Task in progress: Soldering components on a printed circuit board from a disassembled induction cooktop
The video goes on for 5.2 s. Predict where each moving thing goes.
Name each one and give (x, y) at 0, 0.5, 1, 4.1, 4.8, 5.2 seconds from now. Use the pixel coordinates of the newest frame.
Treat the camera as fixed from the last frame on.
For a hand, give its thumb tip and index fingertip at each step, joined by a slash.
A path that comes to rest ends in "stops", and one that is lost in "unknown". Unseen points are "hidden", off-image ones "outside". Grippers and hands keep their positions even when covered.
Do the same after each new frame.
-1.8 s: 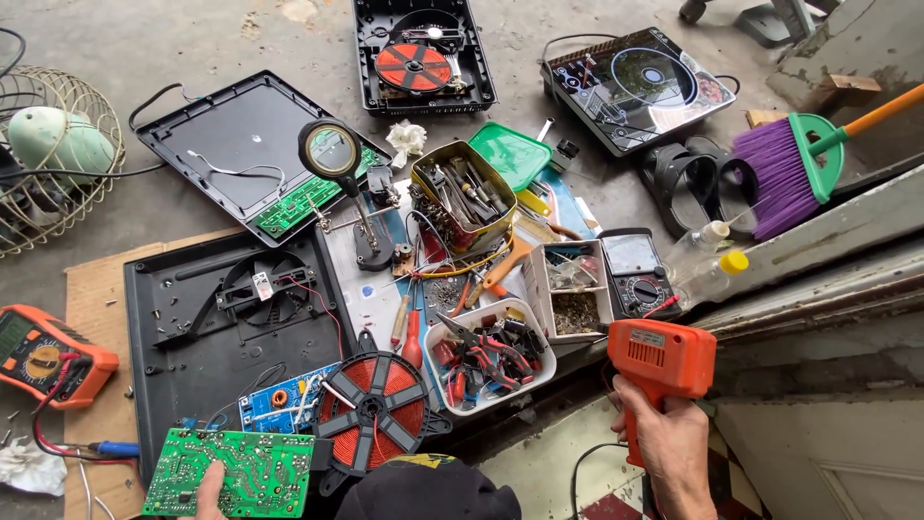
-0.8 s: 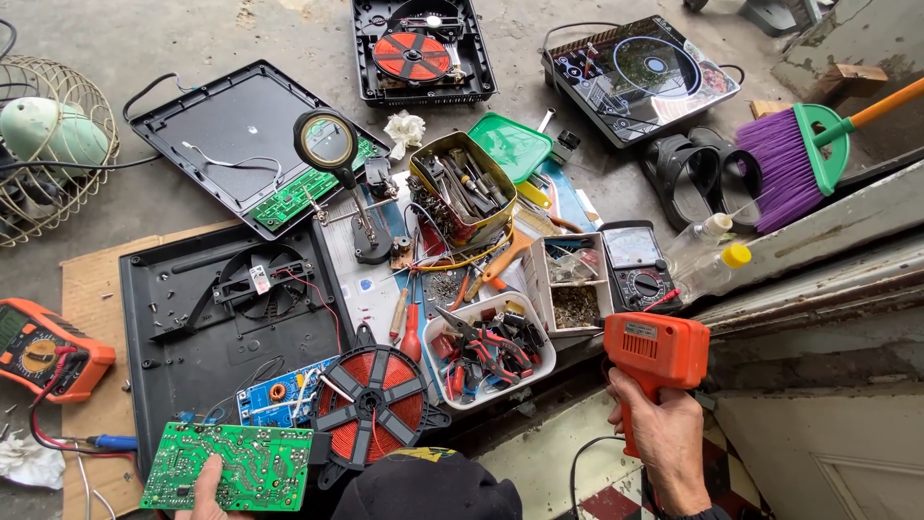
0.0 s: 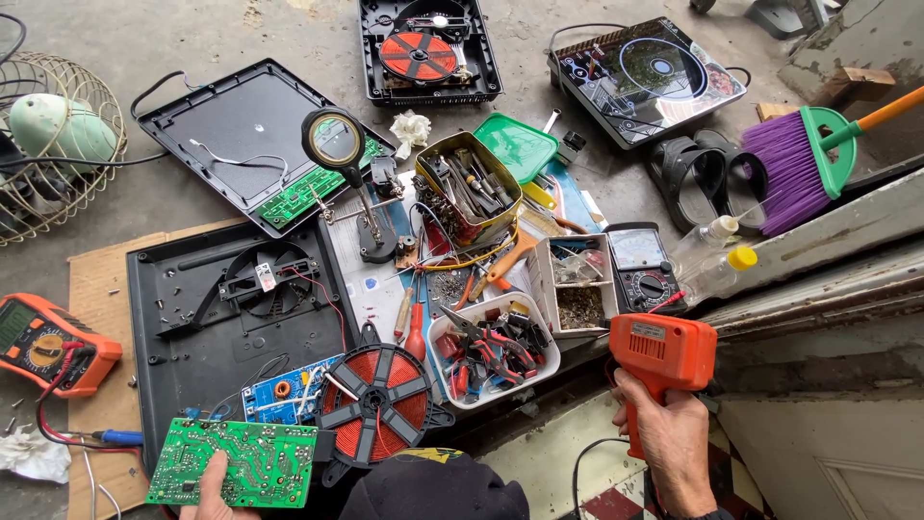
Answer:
orange soldering gun: (660, 355) (689, 365) (482, 332) hidden (278, 401) (567, 277)
left hand: (220, 453)/(206, 461) (221, 447)/(213, 466) (215, 459)/(208, 470) (197, 469)/(183, 461) (191, 472)/(179, 472) (210, 465)/(205, 466)
right hand: (621, 372)/(619, 378) (647, 376)/(644, 373) (450, 380)/(458, 377) unknown

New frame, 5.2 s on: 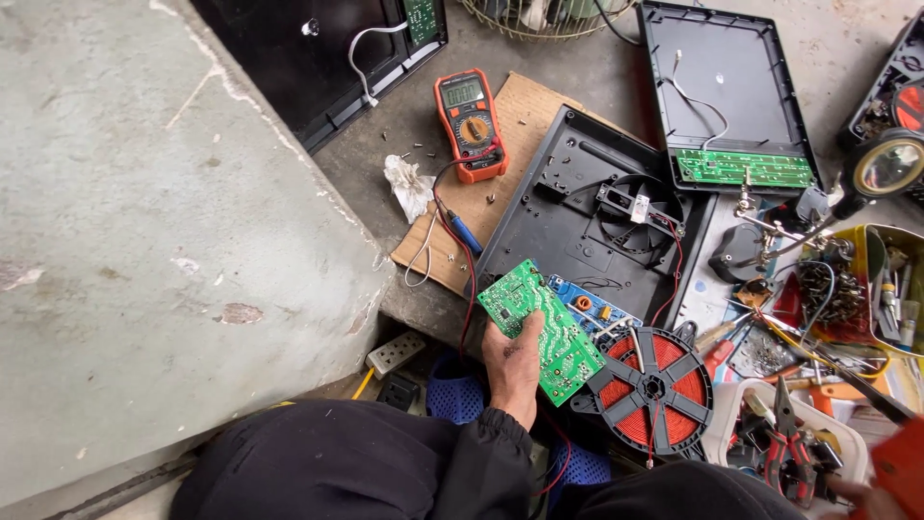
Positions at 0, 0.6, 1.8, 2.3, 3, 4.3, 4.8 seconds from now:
orange soldering gun: (902, 465) hidden outside outside outside outside outside
left hand: (535, 317)/(506, 306) (541, 316)/(525, 308) (539, 310)/(519, 306) (536, 311)/(517, 310) (539, 311)/(515, 301) stops

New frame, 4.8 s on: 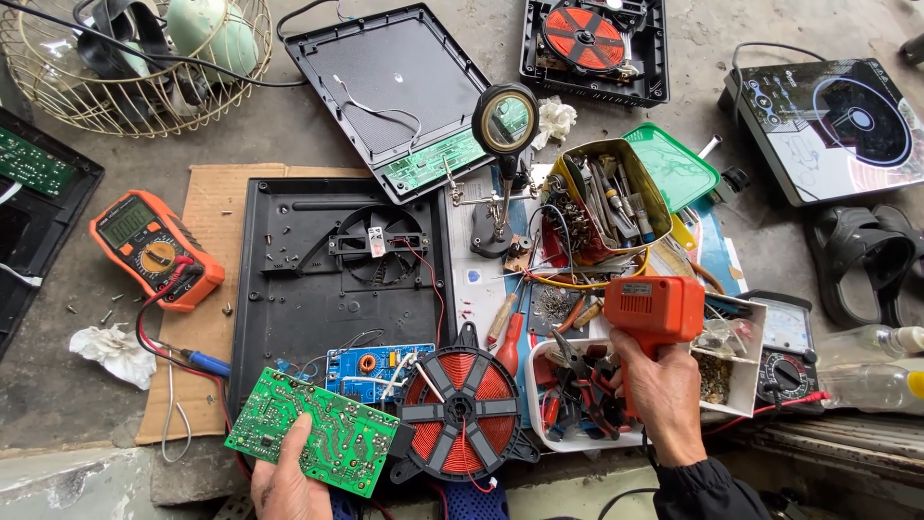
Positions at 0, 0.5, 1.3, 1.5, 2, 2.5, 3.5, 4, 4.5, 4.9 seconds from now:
orange soldering gun: (653, 312) (654, 312) (653, 314) (653, 315) (655, 314) (654, 312) (811, 436) outside (891, 519) (856, 506)
right hand: (615, 332)/(613, 344) (617, 330)/(615, 346) (617, 334)/(616, 341) (618, 335)/(616, 346) (619, 333)/(614, 348) (617, 331)/(618, 341) (748, 437)/(728, 448) (833, 514)/outside (823, 504)/(794, 516) (803, 502)/(790, 494)

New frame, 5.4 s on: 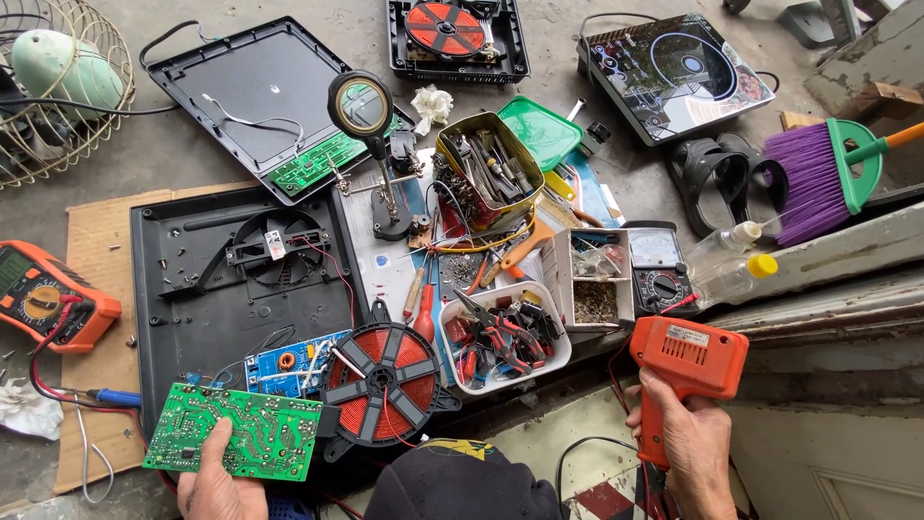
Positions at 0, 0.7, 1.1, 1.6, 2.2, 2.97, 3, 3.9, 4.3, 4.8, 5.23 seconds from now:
orange soldering gun: (684, 361) (683, 362) (682, 362) (684, 363) (598, 323) (305, 392) (304, 392) (307, 390) (303, 392) (307, 391) (297, 400)
left hand: (225, 422)/(203, 425) (224, 422)/(204, 426) (223, 423)/(203, 429) (223, 423)/(202, 426) (220, 431)/(211, 443) (192, 446)/(181, 428) (194, 446)/(183, 427) (204, 443)/(191, 422) stops
right hand: (646, 372)/(643, 372) (645, 371)/(643, 370) (643, 373)/(641, 375) (646, 373)/(642, 373) (584, 327)/(580, 313) (288, 441)/(294, 398) (288, 440)/(295, 395) (294, 437)/(302, 406) (289, 442)/(296, 403) (294, 438)/(303, 411) (285, 449)/(293, 403)

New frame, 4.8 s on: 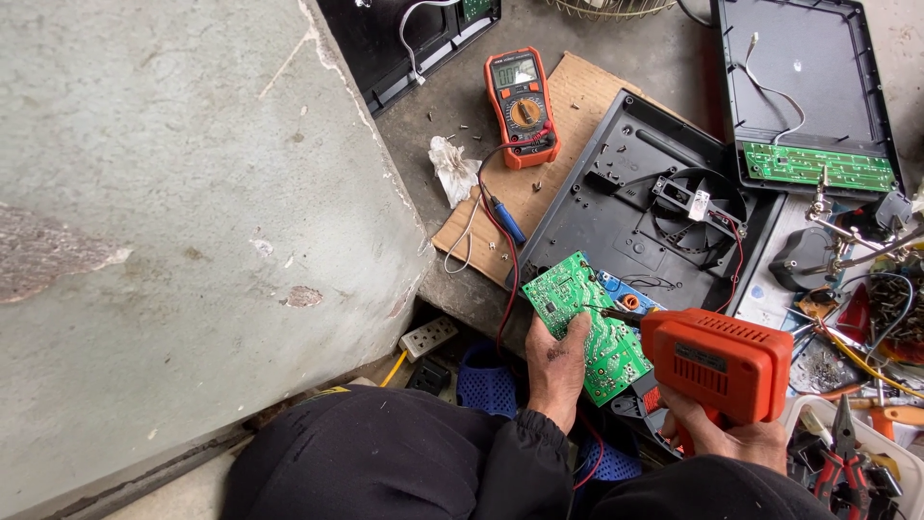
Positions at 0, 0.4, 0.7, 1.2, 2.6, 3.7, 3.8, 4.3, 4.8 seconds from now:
orange soldering gun: (715, 365) (712, 368) (709, 364) (708, 354) (711, 342) (710, 341) (710, 343) (784, 366) (777, 374)
left hand: (584, 316)/(564, 285) (583, 315)/(556, 286) (583, 314)/(552, 286) (582, 314)/(548, 287) (585, 312)/(542, 287) (585, 311)/(544, 285) (585, 311)/(537, 286) (584, 315)/(552, 284) (587, 316)/(560, 284)
right hand: (670, 388)/(681, 371) (669, 393)/(688, 361) (669, 392)/(675, 382) (671, 383)/(678, 389) (677, 379)/(684, 391) (677, 378)/(685, 402) (676, 377)/(685, 398) (725, 380)/(722, 373) (725, 386)/(729, 366)

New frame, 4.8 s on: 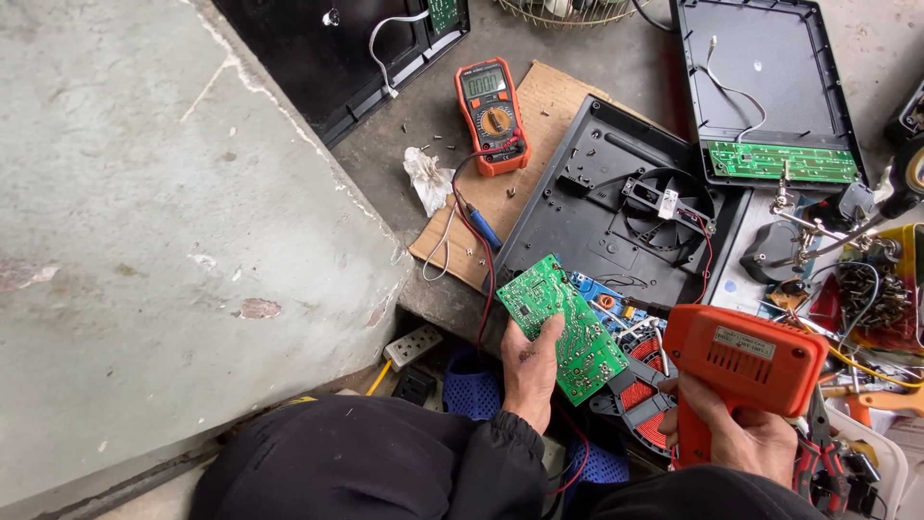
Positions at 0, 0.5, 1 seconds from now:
orange soldering gun: (739, 364) (723, 361) (700, 353)
right hand: (691, 378)/(696, 359) (678, 378)/(685, 357) (656, 377)/(668, 356)

